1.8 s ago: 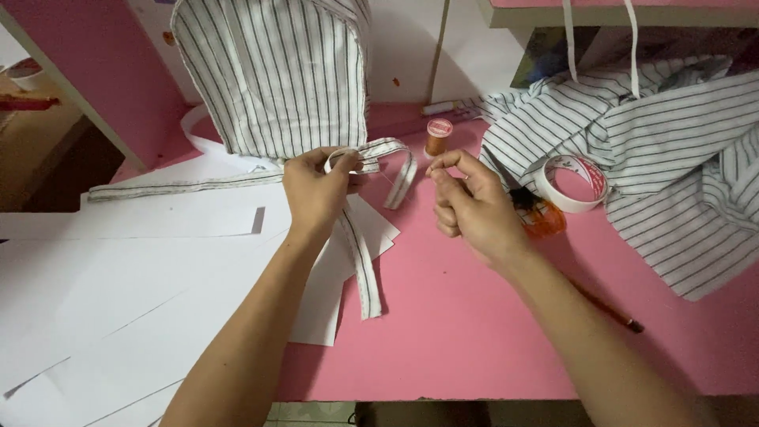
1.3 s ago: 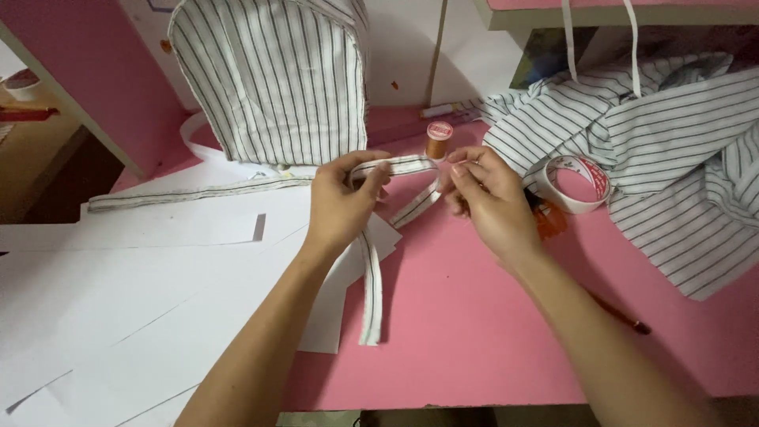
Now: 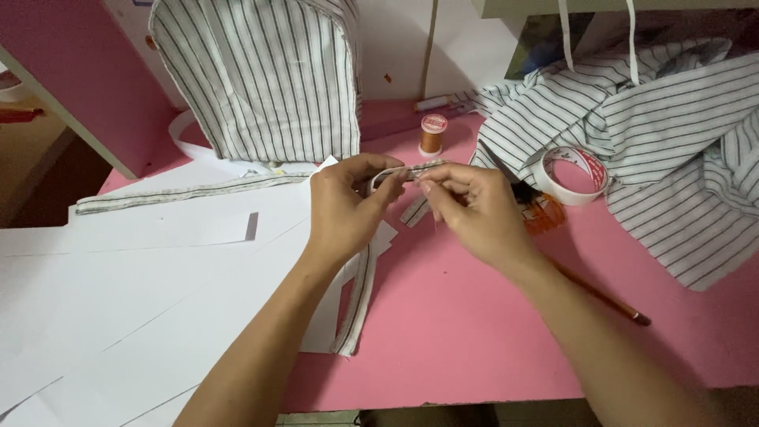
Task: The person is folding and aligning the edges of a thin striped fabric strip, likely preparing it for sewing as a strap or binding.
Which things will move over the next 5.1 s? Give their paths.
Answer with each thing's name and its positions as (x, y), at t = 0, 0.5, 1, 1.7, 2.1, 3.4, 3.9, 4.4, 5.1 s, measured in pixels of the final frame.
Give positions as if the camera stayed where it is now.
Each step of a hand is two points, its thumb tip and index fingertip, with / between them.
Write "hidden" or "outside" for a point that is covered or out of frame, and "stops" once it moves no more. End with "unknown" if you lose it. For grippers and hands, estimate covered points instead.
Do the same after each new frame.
thin striped fabric strip: (383, 173) (380, 176) (386, 181) (418, 202) (405, 190) (405, 209) (400, 202) (383, 192) (356, 149)
sewing needle with thread: (416, 180) (418, 183) (419, 185) (422, 181) (419, 170) (403, 185) (383, 185) (414, 168) (460, 144)
left hand: (405, 177)/(407, 165) (412, 176)/(411, 168) (412, 184)/(414, 175) (412, 187)/(423, 186) (415, 177)/(415, 163) (414, 195)/(418, 178) (413, 188)/(416, 176) (385, 186)/(382, 170) (348, 158)/(342, 142)
right hand: (424, 187)/(412, 185) (430, 188)/(415, 183) (429, 189)/(412, 181) (435, 184)/(419, 184) (429, 171)/(422, 167) (423, 177)/(424, 179) (422, 177)/(429, 147) (431, 184)/(427, 192) (472, 142)/(460, 138)

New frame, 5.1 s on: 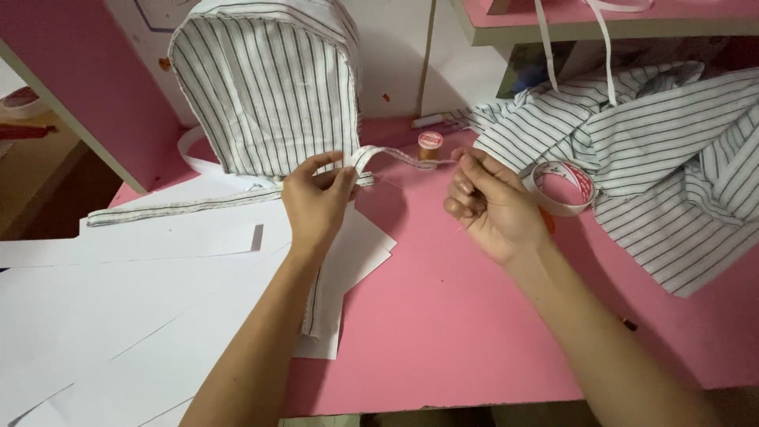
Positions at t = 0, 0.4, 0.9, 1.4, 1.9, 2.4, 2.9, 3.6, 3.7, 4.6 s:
thin striped fabric strip: (357, 164) (384, 202) (389, 205) (390, 205) (389, 206) (392, 204) (409, 194) (396, 191) (392, 200) (384, 201)
sewing needle with thread: (454, 159) (412, 197) (411, 193) (410, 192) (409, 191) (409, 192) (412, 199) (413, 190) (418, 184) hidden
left hand: (349, 172)/(343, 157) (402, 189)/(394, 178) (404, 192)/(401, 181) (409, 191)/(405, 178) (408, 189)/(404, 179) (411, 192)/(408, 185) (406, 195)/(410, 197) (405, 190)/(406, 176) (415, 201)/(408, 176) (406, 208)/(413, 206)
right hand: (465, 158)/(454, 153) (418, 201)/(410, 200) (422, 202)/(409, 197) (423, 203)/(409, 192) (422, 200)/(407, 191) (422, 201)/(407, 193) (420, 205)/(411, 203) (422, 193)/(417, 186) (424, 185)/(421, 180) (426, 188)/(422, 185)

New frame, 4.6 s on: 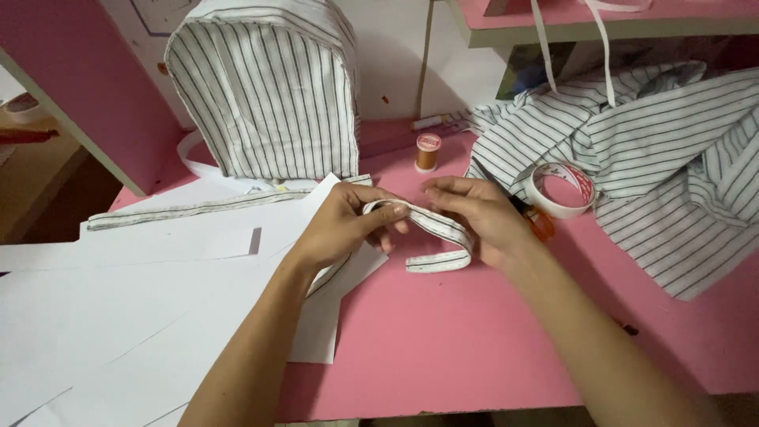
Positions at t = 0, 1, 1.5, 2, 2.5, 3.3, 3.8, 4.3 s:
thin striped fabric strip: (382, 204) (380, 206) (371, 181) (386, 195) (375, 190) (357, 178) (381, 193) (382, 194)
left hand: (404, 211)/(411, 209) (398, 216)/(404, 214) (390, 184)/(389, 183) (412, 198)/(413, 190) (390, 194)/(392, 196) (368, 173)/(367, 176) (400, 196)/(402, 193) (401, 197)/(405, 194)
right hand: (425, 191)/(421, 188) (443, 191)/(435, 184) (455, 174)/(459, 155) (421, 190)/(420, 192) (421, 197)/(417, 199) (425, 207)/(422, 199) (419, 208)/(407, 209) (420, 207)/(406, 207)

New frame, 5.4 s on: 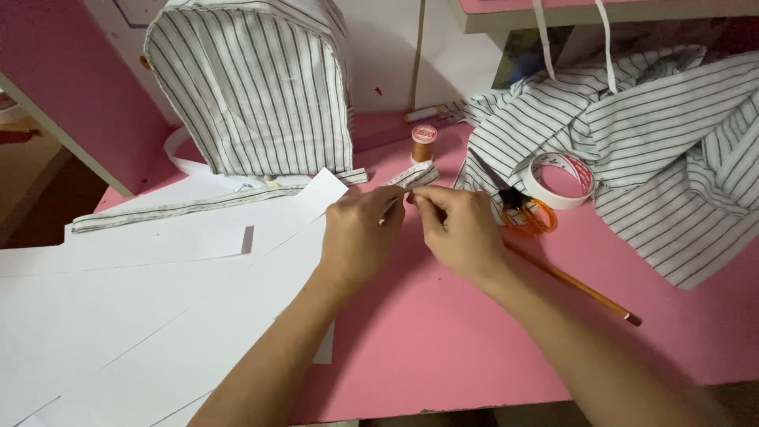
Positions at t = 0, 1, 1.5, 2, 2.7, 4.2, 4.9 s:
thin striped fabric strip: (394, 196) (391, 192) (370, 172) (384, 207) (392, 216) (386, 203) (385, 188)
sewing needle with thread: (408, 195) (412, 185) (364, 161) (409, 186) hidden (457, 153) (417, 186)
left hand: (393, 201)/(399, 199) (387, 193)/(399, 186) (366, 179)/(376, 171) (403, 204)/(415, 199) (430, 224)/(433, 217) (409, 206)/(419, 190) (391, 193)/(395, 190)
right hand: (421, 201)/(407, 197) (422, 190)/(415, 185) (426, 186)/(422, 168) (413, 193)/(408, 197) (478, 158)/(476, 165) (456, 153)/(449, 163) (418, 188)/(414, 188)

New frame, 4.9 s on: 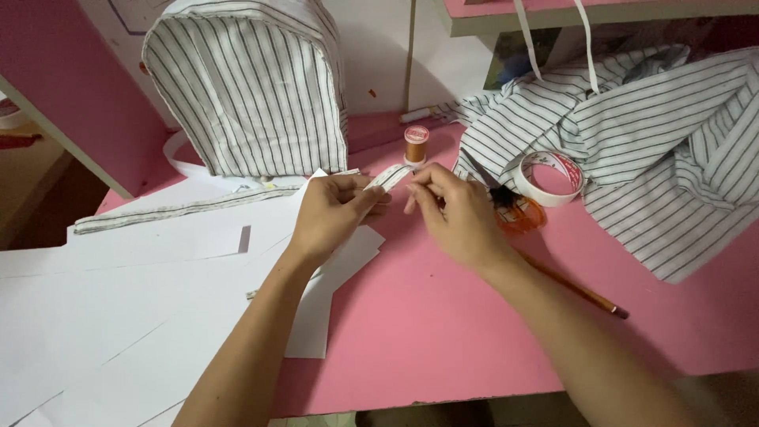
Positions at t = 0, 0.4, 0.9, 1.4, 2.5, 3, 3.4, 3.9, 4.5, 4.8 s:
thin striped fabric strip: (377, 186) (379, 185) (379, 186) (381, 189) (390, 180) (384, 206) (378, 201) stops
left hand: (383, 191)/(387, 189) (392, 189)/(395, 181) (393, 188)/(396, 177) (388, 183)/(395, 176) (383, 184)/(390, 177) (385, 211)/(413, 196) (404, 209)/(414, 210) (404, 203)/(412, 195) (404, 202)/(408, 194) (401, 200)/(402, 213)
right hand: (408, 186)/(405, 186) (407, 186)/(401, 191) (412, 185)/(397, 186) (412, 185)/(401, 188) (403, 186)/(404, 186) (423, 175)/(417, 175) (407, 191)/(405, 190) (415, 190)/(410, 194) (418, 186)/(415, 190) (414, 216)/(402, 196)

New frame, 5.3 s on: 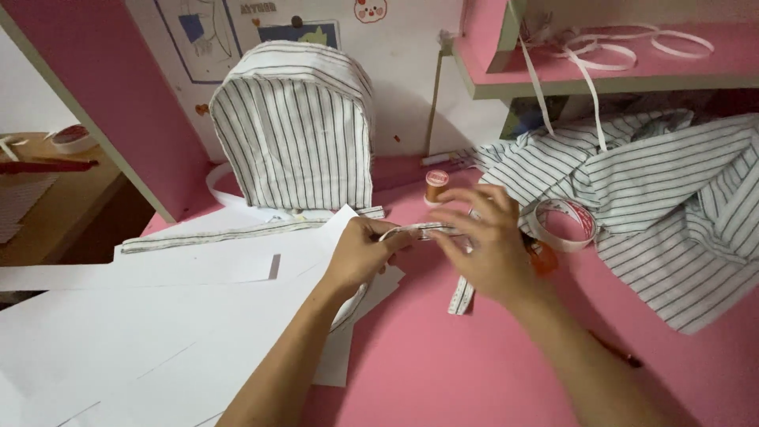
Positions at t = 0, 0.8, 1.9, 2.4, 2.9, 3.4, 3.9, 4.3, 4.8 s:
thin striped fabric strip: (394, 231) (355, 210) (390, 223) (390, 224) (390, 225) (397, 239) (396, 234) (394, 239) (410, 242)
sewing needle with thread: (423, 235) (447, 202) (420, 229) (418, 229) (419, 230) (423, 235) (421, 228) (434, 216) (444, 222)
left hand: (415, 237)/(415, 248) (366, 209)/(370, 219) (415, 228)/(412, 219) (417, 229)/(413, 220) (420, 230)/(415, 220) (412, 237)/(420, 231) (398, 229)/(406, 223) (402, 228)/(416, 221) (415, 247)/(427, 236)
right hand: (434, 232)/(428, 216) (454, 208)/(445, 202) (428, 237)/(416, 234) (427, 237)/(415, 231) (427, 236)/(414, 235) (432, 238)/(419, 239) (431, 233)/(422, 231) (441, 217)/(439, 213) (452, 210)/(447, 215)

